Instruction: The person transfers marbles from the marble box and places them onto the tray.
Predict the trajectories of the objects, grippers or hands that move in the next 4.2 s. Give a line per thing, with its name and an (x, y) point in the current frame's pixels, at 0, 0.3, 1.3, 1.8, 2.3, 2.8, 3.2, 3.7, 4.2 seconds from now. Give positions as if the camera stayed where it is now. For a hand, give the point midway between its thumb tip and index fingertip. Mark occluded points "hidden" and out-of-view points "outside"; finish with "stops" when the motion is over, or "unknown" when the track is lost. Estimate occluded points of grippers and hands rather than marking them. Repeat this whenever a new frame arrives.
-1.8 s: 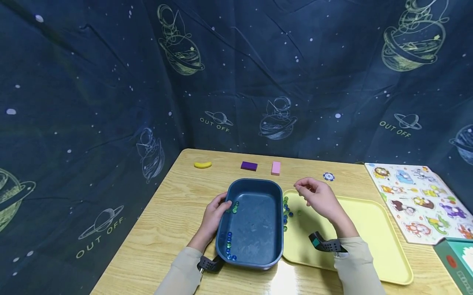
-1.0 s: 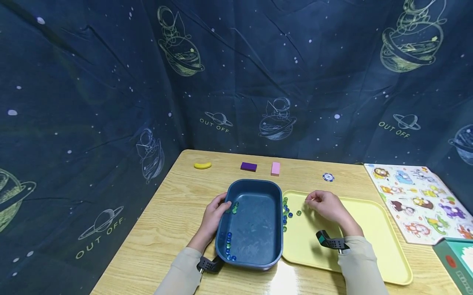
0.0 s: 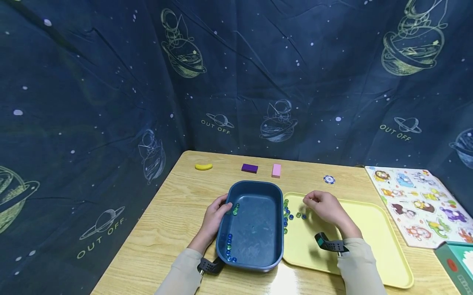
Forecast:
blue glass marble: hidden hidden hidden hidden (230, 256) (230, 257) (239, 235) (268, 206) (296, 199)
right hand: (296, 200) (275, 199) (236, 223) (229, 245) (224, 257) (224, 255) (233, 234) (260, 208) (287, 199)

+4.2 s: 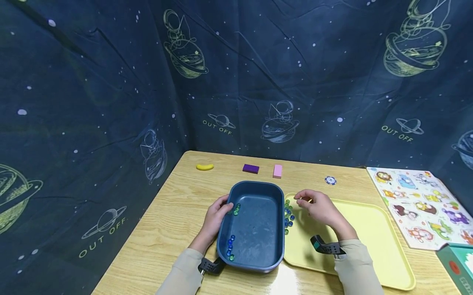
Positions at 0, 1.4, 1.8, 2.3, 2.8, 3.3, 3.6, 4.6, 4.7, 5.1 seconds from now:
green glass marble: (231, 258) (231, 258) (231, 258) (231, 258) (231, 258) (231, 259) (235, 259) (248, 230) (254, 223) (279, 202)
right hand: (289, 200) (283, 200) (256, 212) (234, 238) (227, 252) (227, 259) (230, 260) (241, 230) (247, 223) (272, 202)

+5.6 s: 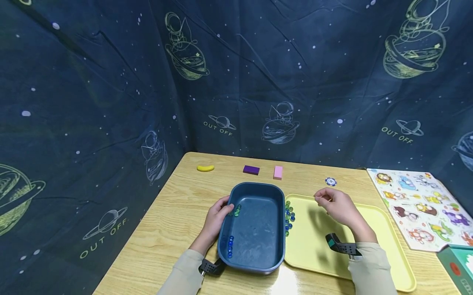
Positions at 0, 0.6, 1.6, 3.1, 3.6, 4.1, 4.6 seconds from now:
green glass marble: (316, 198) (318, 209) hidden hidden hidden hidden hidden
right hand: (307, 197) (310, 206) (249, 218) (226, 260) (227, 261) (225, 254) (226, 254)

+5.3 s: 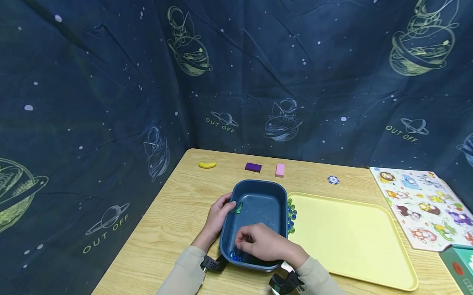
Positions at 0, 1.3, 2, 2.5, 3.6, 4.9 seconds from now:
blue glass marble: (239, 245) (295, 196) (305, 203) (304, 210) hidden hidden
right hand: (231, 244) (287, 196) (297, 203) (296, 207) (288, 196) (228, 245)

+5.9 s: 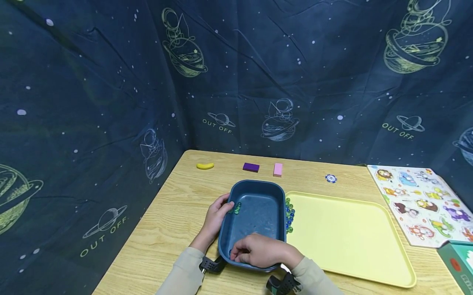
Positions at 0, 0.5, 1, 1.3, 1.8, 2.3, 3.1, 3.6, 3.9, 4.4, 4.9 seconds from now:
blue glass marble: (234, 257) (234, 258) (236, 258) (232, 253) (245, 226) (259, 213) (299, 188) (307, 197) (307, 203) (304, 207) (295, 215)
right hand: (227, 258) (229, 259) (229, 258) (227, 252) (239, 226) (253, 213) (291, 189) (298, 198) (298, 202) (297, 206) (287, 206)

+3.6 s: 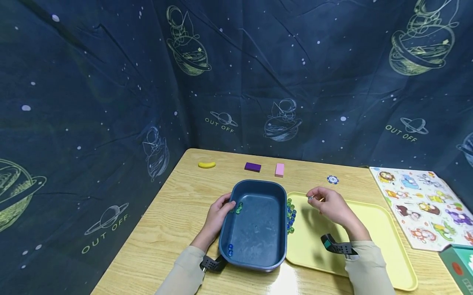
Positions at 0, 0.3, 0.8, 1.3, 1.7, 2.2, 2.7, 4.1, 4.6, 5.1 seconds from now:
blue glass marble: (310, 197) (309, 204) (306, 208) (298, 216) stops
blue glass marble: hidden hidden hidden hidden hidden (230, 249) (230, 249) (233, 256) (237, 259) (239, 258)
right hand: (300, 198) (300, 202) (299, 207) (289, 207) (271, 204) (235, 227) (226, 244) (230, 257) stops

